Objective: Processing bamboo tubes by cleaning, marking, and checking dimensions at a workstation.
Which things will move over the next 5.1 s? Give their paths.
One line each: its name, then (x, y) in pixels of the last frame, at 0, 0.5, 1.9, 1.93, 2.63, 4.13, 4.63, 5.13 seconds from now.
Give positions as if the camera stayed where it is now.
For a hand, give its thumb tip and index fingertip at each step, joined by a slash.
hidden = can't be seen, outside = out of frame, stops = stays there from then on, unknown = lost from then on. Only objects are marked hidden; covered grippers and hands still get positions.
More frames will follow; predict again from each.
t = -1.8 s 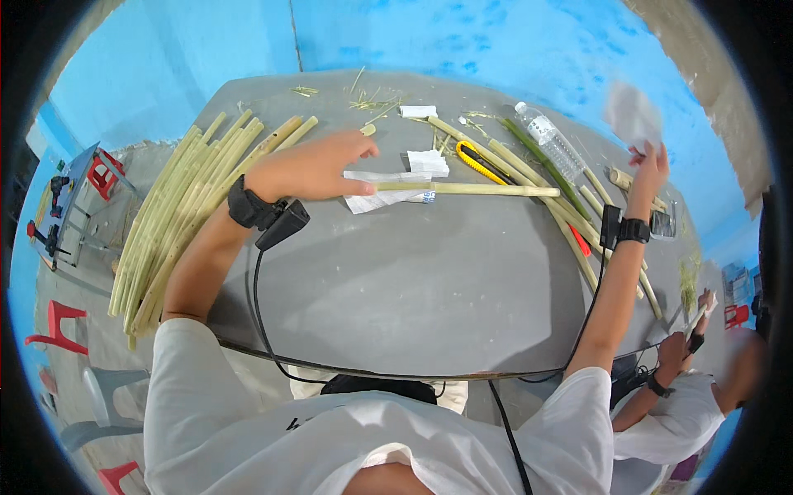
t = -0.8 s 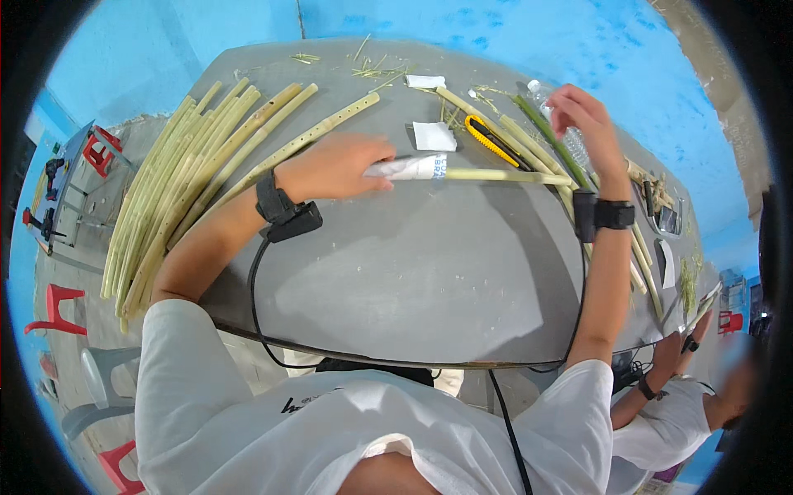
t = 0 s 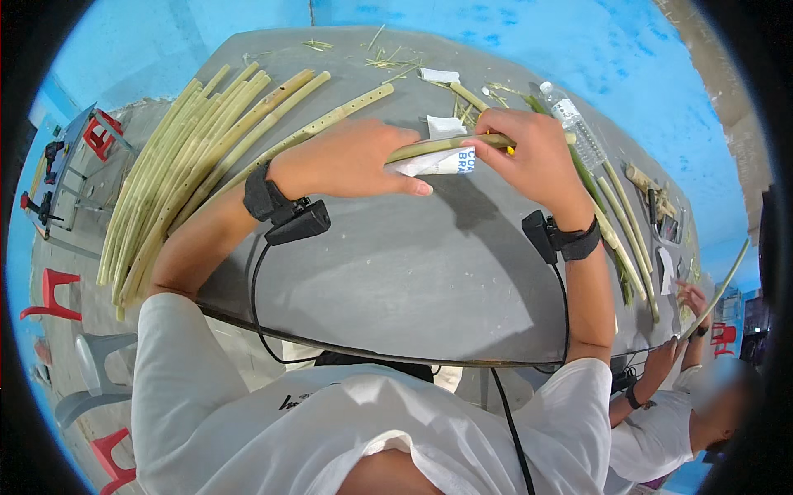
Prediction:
pale green bamboo tube: (428, 146) (451, 109) (412, 59) (413, 60) (411, 122) (444, 104) (449, 96) (445, 120)
sandpaper sheet with blue print: (431, 162) (367, 108) (298, 52) (305, 54) (374, 122) (366, 96) (360, 88) (382, 113)
left hand: (416, 190)/(403, 158) (355, 121)/(360, 91) (306, 72)/(298, 62) (309, 73)/(301, 61) (341, 121)/(342, 109) (349, 117)/(339, 104) (351, 108)/(343, 98) (357, 127)/(345, 114)
right hand: (469, 145)/(482, 139) (531, 119)/(556, 121) (572, 107)/(572, 115) (575, 106)/(574, 114) (523, 120)/(526, 120) (530, 105)/(531, 131) (544, 104)/(544, 129) (527, 112)/(532, 138)

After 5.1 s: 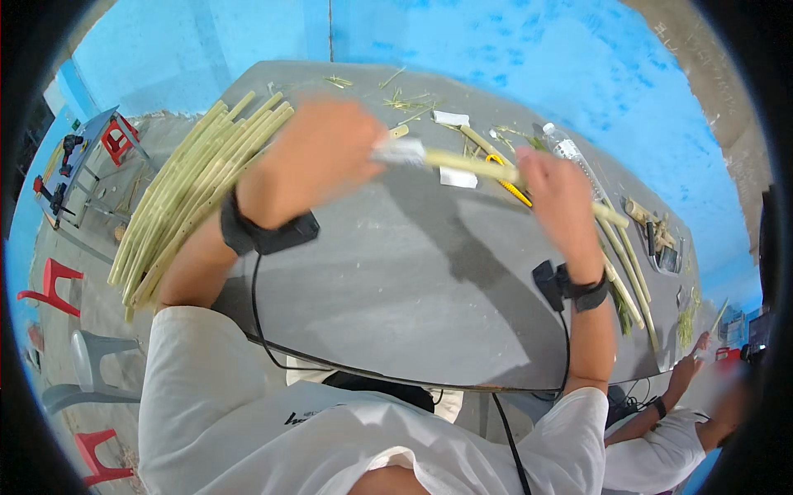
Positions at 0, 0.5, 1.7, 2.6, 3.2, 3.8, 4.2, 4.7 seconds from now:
pale green bamboo tube: (452, 161) (442, 178) (426, 200) (417, 210) (432, 175) (452, 135) (444, 151) (449, 144)
sandpaper sheet with blue print: (396, 152) (413, 178) (410, 198) (425, 213) (406, 174) (363, 123) (377, 141) (365, 133)
left hand: (373, 165)/(363, 152) (378, 181)/(370, 168) (382, 190)/(373, 179) (394, 215)/(384, 202) (375, 191)/(368, 178) (354, 146)/(351, 129) (356, 160)/(350, 146) (362, 154)/(350, 143)
right hand: (526, 153)/(531, 177) (509, 160)/(516, 179) (475, 181)/(490, 201) (467, 190)/(464, 183) (484, 170)/(502, 198) (543, 146)/(543, 173) (516, 160)/(519, 184) (537, 155)/(533, 167)

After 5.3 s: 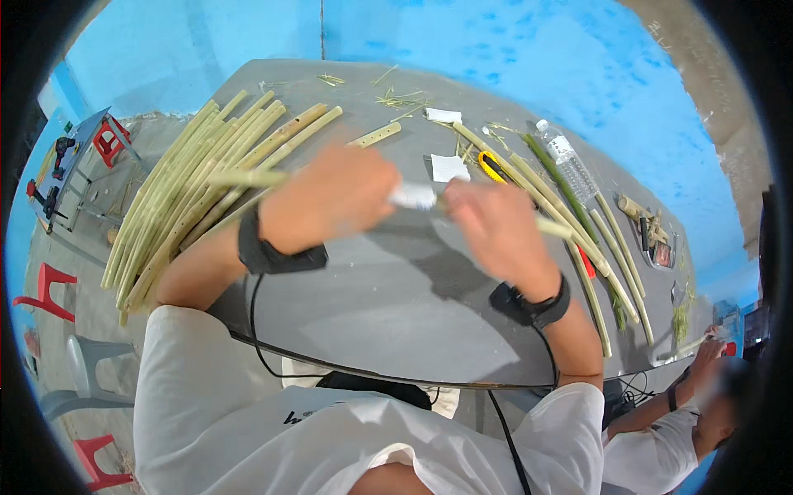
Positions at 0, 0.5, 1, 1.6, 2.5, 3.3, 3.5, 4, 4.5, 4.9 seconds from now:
pale green bamboo tube: (399, 196) (400, 196) (430, 170) (451, 147) (443, 151) (449, 145) (408, 194) (422, 180) (429, 174) (395, 179)
sandpaper sheet with blue print: (411, 197) (404, 197) (392, 165) (365, 133) (374, 142) (368, 133) (413, 197) (405, 178) (402, 172) (411, 179)
left hand: (371, 190)/(367, 178) (369, 194)/(361, 183) (368, 175)/(356, 167) (351, 148)/(340, 140) (363, 161)/(352, 150) (355, 158)/(348, 143) (374, 198)/(366, 184) (376, 192)/(363, 180) (379, 181)/(365, 173) (390, 181)/(370, 171)
right hand: (472, 194)/(466, 193) (473, 184)/(477, 196) (500, 169)/(497, 182) (536, 148)/(532, 161) (518, 154)/(519, 166) (528, 152)/(528, 167) (476, 184)/(485, 196) (485, 179)/(492, 195) (482, 173)/(494, 192) (467, 159)/(470, 171)

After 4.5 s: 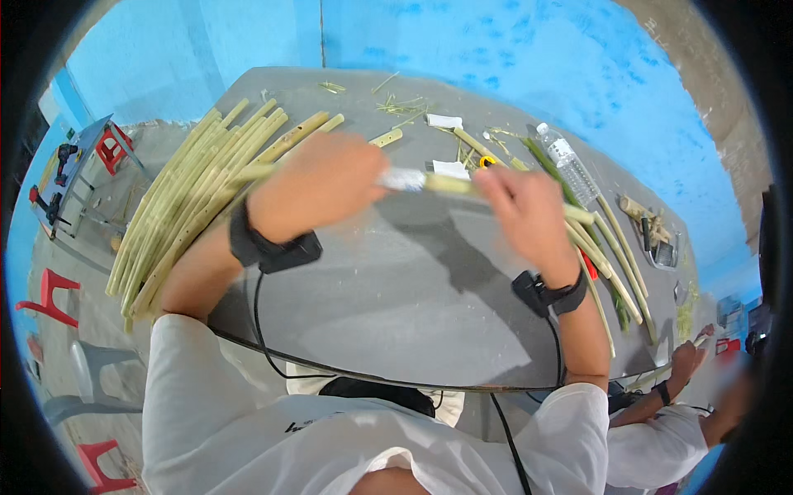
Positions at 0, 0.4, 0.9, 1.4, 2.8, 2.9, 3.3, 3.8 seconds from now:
pale green bamboo tube: (428, 181) (395, 187) (422, 159) (422, 152) (400, 176) (405, 171) (390, 227) (396, 221)
sandpaper sheet with blue print: (401, 179) (410, 187) (391, 157) (377, 148) (396, 176) (390, 170) (391, 228) (399, 222)
left hand: (378, 189)/(365, 181) (390, 189)/(370, 179) (371, 169)/(354, 167) (376, 168)/(351, 157) (383, 194)/(370, 175) (382, 188)/(366, 170) (374, 234)/(375, 208) (378, 227)/(373, 208)
right hand: (479, 179)/(492, 198) (464, 166)/(467, 178) (500, 158)/(504, 170) (497, 158)/(496, 167) (468, 163)/(468, 169) (478, 155)/(483, 156) (473, 222)/(503, 215) (467, 252)/(507, 233)

